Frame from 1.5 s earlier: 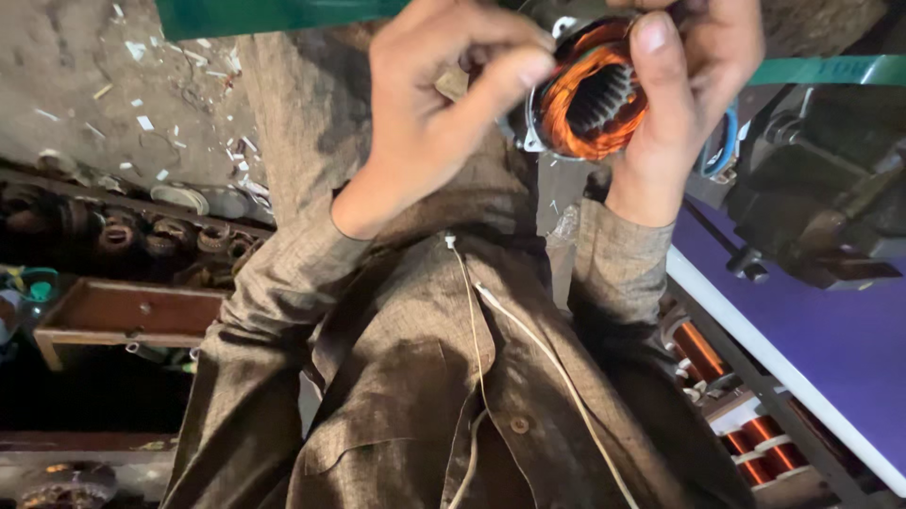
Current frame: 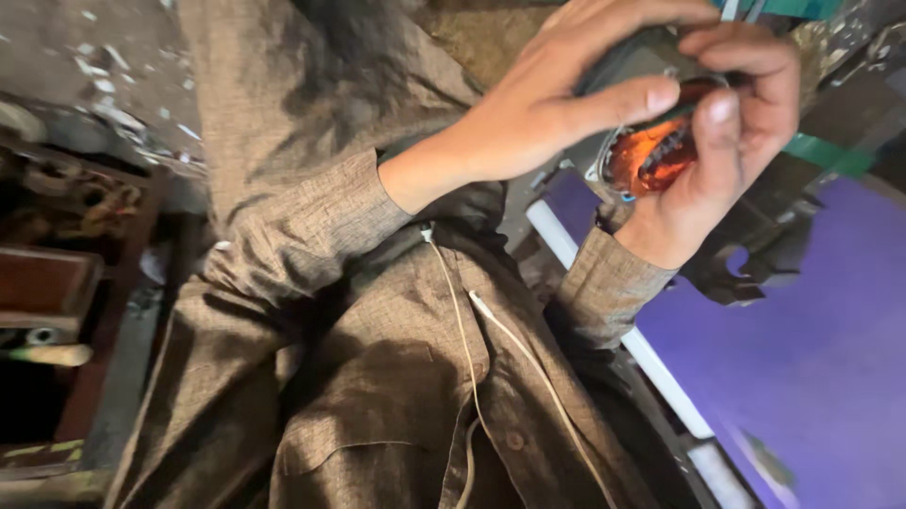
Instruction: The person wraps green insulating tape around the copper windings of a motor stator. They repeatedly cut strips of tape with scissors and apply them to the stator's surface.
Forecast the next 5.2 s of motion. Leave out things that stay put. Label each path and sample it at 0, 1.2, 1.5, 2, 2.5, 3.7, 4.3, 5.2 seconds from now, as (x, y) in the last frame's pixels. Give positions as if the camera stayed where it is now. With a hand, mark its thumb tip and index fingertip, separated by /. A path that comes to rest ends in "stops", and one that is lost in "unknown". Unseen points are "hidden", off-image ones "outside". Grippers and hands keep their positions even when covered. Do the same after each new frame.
motor stator with copper windings: (654, 130) (646, 133) (638, 130) (645, 116) (640, 135) (655, 121) (620, 68) (605, 78)
left hand: (667, 95)/(688, 21) (663, 159)/(690, 44) (651, 140)/(675, 57) (647, 109)/(672, 33) (636, 116)/(671, 46) (625, 146)/(654, 58) (609, 169)/(618, 120) (600, 176)/(623, 131)
right hand: (717, 106)/(705, 67) (693, 125)/(714, 97) (693, 97)/(707, 97) (681, 80)/(715, 78) (703, 104)/(710, 88) (720, 103)/(753, 75) (662, 84)/(653, 83) (650, 130)/(635, 107)

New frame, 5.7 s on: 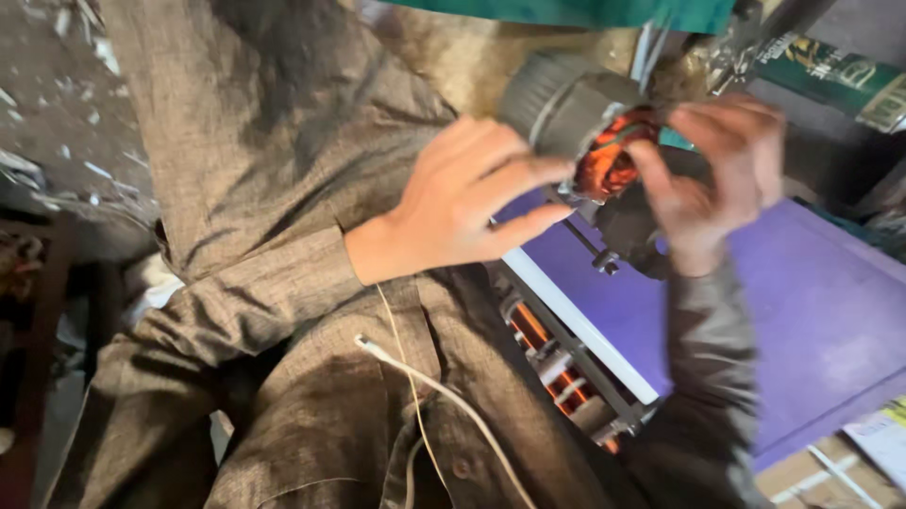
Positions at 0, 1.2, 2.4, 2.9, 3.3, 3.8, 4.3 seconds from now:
motor stator with copper windings: (583, 124) (684, 251) stops
blue-handled scissors: (647, 59) (647, 59) (647, 59) (628, 120) (606, 155) (539, 170) (571, 183)
long green insulation strip: (677, 139) (678, 196) (716, 277) (769, 183) (739, 187) (765, 202) (708, 242)
left hand: (561, 218)/(566, 164) (548, 256)/(672, 136) (660, 249)/(660, 234) (721, 175)/(714, 142) (723, 176)/(702, 162) (727, 184)/(717, 163) (723, 186)/(722, 157)
right hand: (628, 129)/(678, 112) (632, 207)/(652, 194) (671, 256)/(699, 254) (580, 189)/(619, 172) (567, 208)/(599, 210) (491, 235)/(497, 220) (517, 248)/(513, 231)

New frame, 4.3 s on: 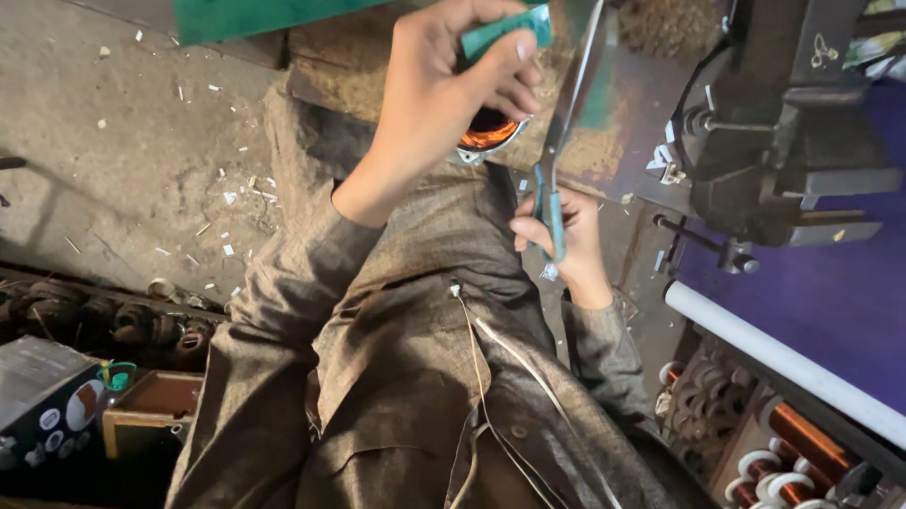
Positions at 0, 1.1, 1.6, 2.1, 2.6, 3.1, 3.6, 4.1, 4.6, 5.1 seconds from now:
blue-handled scissors: (552, 148) (549, 130) (726, 109) (554, 135) (538, 149) (553, 163) (554, 160) (521, 163) (623, 81) (536, 160)
small green insulation piece: (505, 34) (542, 57) (546, 94) (496, 80) (496, 92) (486, 111) (468, 124) (474, 130) (491, 163) (483, 105)
left hand: (522, 41)/(529, 26) (562, 59)/(560, 62) (536, 87)/(531, 95) (507, 90)/(516, 89) (513, 106)/(515, 101) (497, 131)/(494, 137) (481, 155)/(482, 151) (467, 123)/(471, 115) (501, 170)/(475, 138) (494, 115)/(506, 107)
right hand: (515, 220)/(522, 213) (523, 216)/(514, 204) (550, 131)/(603, 117) (514, 224)/(510, 199) (501, 228)/(515, 218) (570, 228)/(585, 218) (578, 224)/(604, 224) (512, 235)/(532, 232) (512, 161)/(540, 141) (500, 238)/(498, 205)

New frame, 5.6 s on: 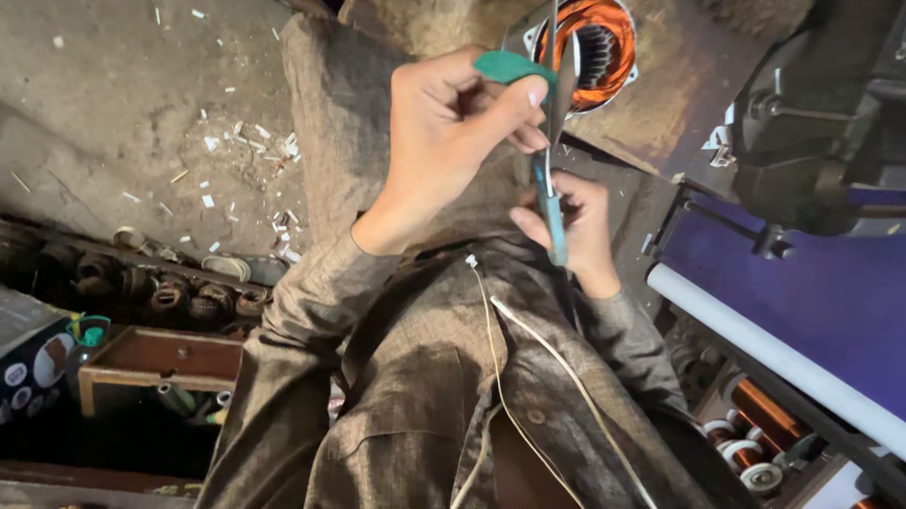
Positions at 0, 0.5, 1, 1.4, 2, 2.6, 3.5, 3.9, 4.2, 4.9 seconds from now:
motor stator with copper windings: (583, 54) (583, 54) (583, 54) (583, 54) (583, 54) (583, 54) (583, 54) (583, 54) (563, 45) (556, 43)
blue-handled scissors: (549, 139) (581, 152) (602, 178) (561, 189) (538, 179) (554, 169) (692, 44) (680, 37) stops
small green insulation piece: (512, 68) (513, 89) (546, 124) (546, 111) (527, 89) (525, 126) (525, 124) (586, 159) (613, 53) (576, 67)
left hand: (533, 88)/(534, 89) (532, 117)/(527, 122) (542, 155)/(539, 159) (546, 151)/(541, 127) (522, 90)/(525, 79) (530, 119)/(528, 119) (518, 137)/(521, 88) (576, 170)/(571, 148) (586, 157)/(575, 71) (575, 172)/(516, 24)
right hand: (515, 214)/(529, 206) (590, 224)/(607, 216) (602, 242)/(617, 236) (550, 251)/(563, 247) (523, 261)/(530, 243) (531, 247)/(544, 240) (658, 155)/(697, 134) (586, 163)/(604, 160) (618, 50)/(635, 38) (587, 67)/(596, 35)

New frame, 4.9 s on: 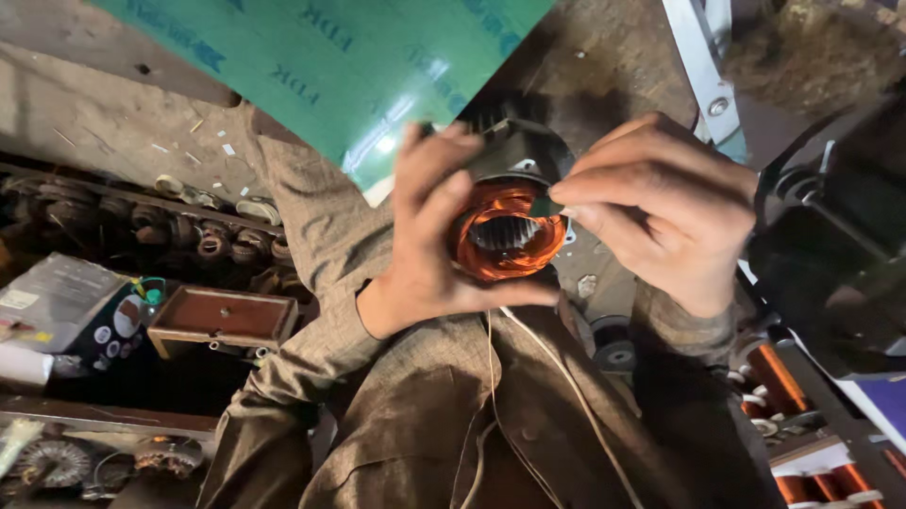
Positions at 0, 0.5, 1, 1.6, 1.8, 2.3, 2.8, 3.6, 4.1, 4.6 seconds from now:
motor stator with copper windings: (510, 212) (492, 221) (486, 219) (503, 223) (513, 227) (509, 230) (487, 233) (466, 150) (483, 179) (483, 179)
blue-handled scissors: (718, 106) (718, 106) (718, 106) (718, 106) (718, 106) (718, 106) (718, 106) hidden hidden (610, 291)
small green insulation piece: (545, 205) (515, 186) (516, 184) hidden hidden hidden hidden hidden hidden hidden
left hand: (549, 290)/(460, 186) (535, 252)/(473, 166) (530, 257)/(482, 168) (523, 274)/(516, 206) (518, 272)/(531, 224) (509, 276)/(517, 220) (501, 269)/(509, 203) (478, 187)/(462, 96) (619, 355)/(677, 388) unknown
right hand: (563, 194)/(567, 178) (554, 190)/(542, 170) (534, 202)/(540, 173) (605, 177)/(592, 155) (588, 199)/(593, 176) (554, 228)/(577, 193) (522, 221)/(547, 199) unknown

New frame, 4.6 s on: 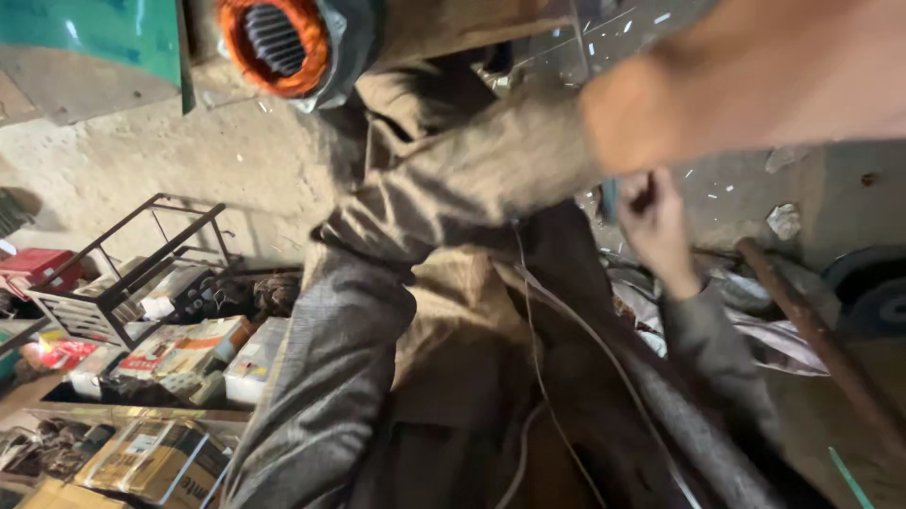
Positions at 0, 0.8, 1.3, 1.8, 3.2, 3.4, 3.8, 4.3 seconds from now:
motor stator with copper windings: (294, 40) (294, 40) (294, 40) (294, 40) (294, 40) (294, 40) (348, 94) (366, 87)
blue-handled scissors: (603, 177) (518, 106) (489, 82) (573, 55) outside stops
long green insulation strip: hidden hidden hidden hidden (301, 113) (267, 77) outside (210, 7)
right hand: (616, 197)/(630, 204) (469, 98)/(479, 108) (486, 90)/(496, 98) (575, 120)/(586, 99) (287, 89)/(293, 62) (324, 19)/outside outside outside

